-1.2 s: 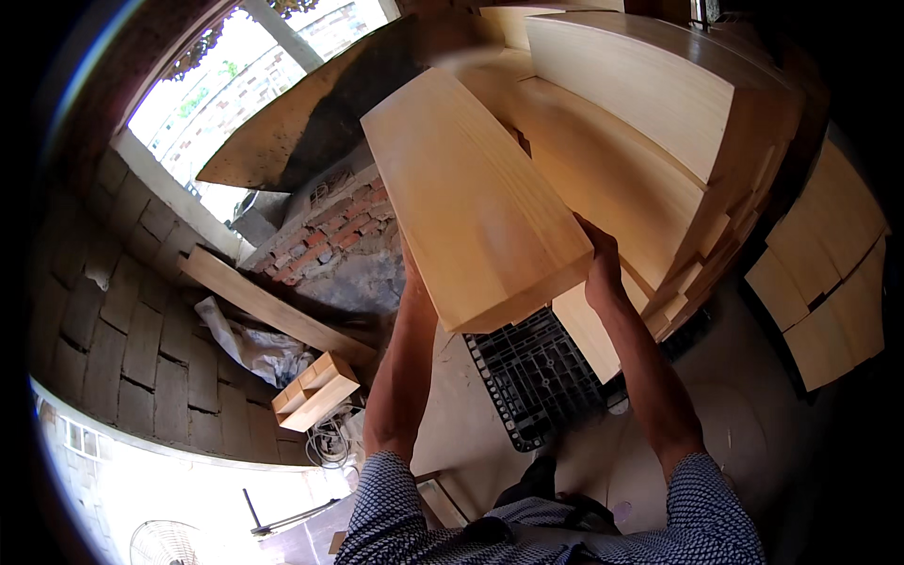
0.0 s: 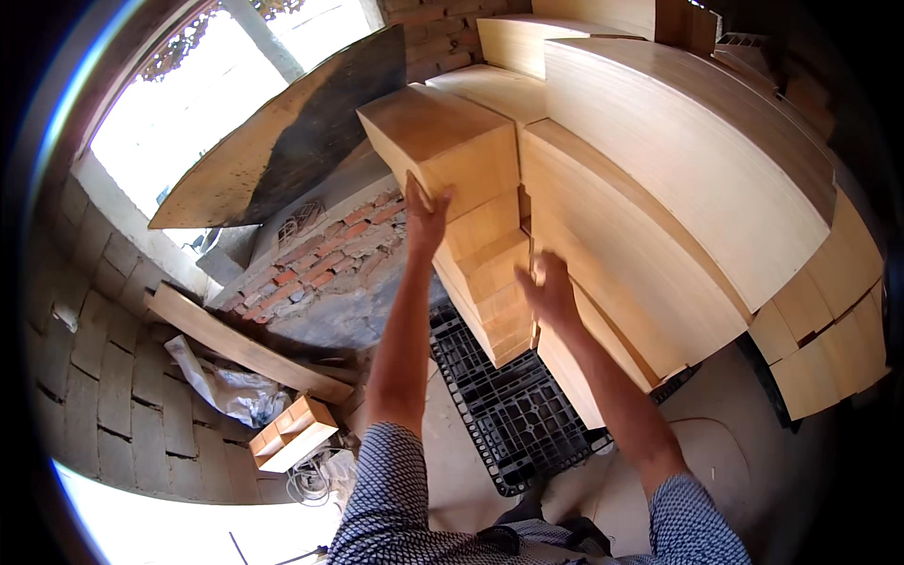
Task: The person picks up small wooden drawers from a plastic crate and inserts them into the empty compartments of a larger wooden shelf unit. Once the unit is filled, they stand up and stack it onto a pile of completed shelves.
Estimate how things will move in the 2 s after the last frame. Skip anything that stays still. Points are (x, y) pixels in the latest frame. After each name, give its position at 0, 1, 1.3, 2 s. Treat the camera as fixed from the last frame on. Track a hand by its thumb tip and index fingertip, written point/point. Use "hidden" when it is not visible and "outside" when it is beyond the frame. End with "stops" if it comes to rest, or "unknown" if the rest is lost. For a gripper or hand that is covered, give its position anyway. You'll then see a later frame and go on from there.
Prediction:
light wooden shelf unit: (441, 144) (459, 148) (459, 148) hidden
left hand: (454, 193)/(412, 174) (504, 358)/(498, 350) (531, 546)/(526, 540) outside
right hand: (515, 271)/(529, 261) (604, 496)/(605, 501) (609, 504)/(611, 510) (564, 552)/(573, 552)

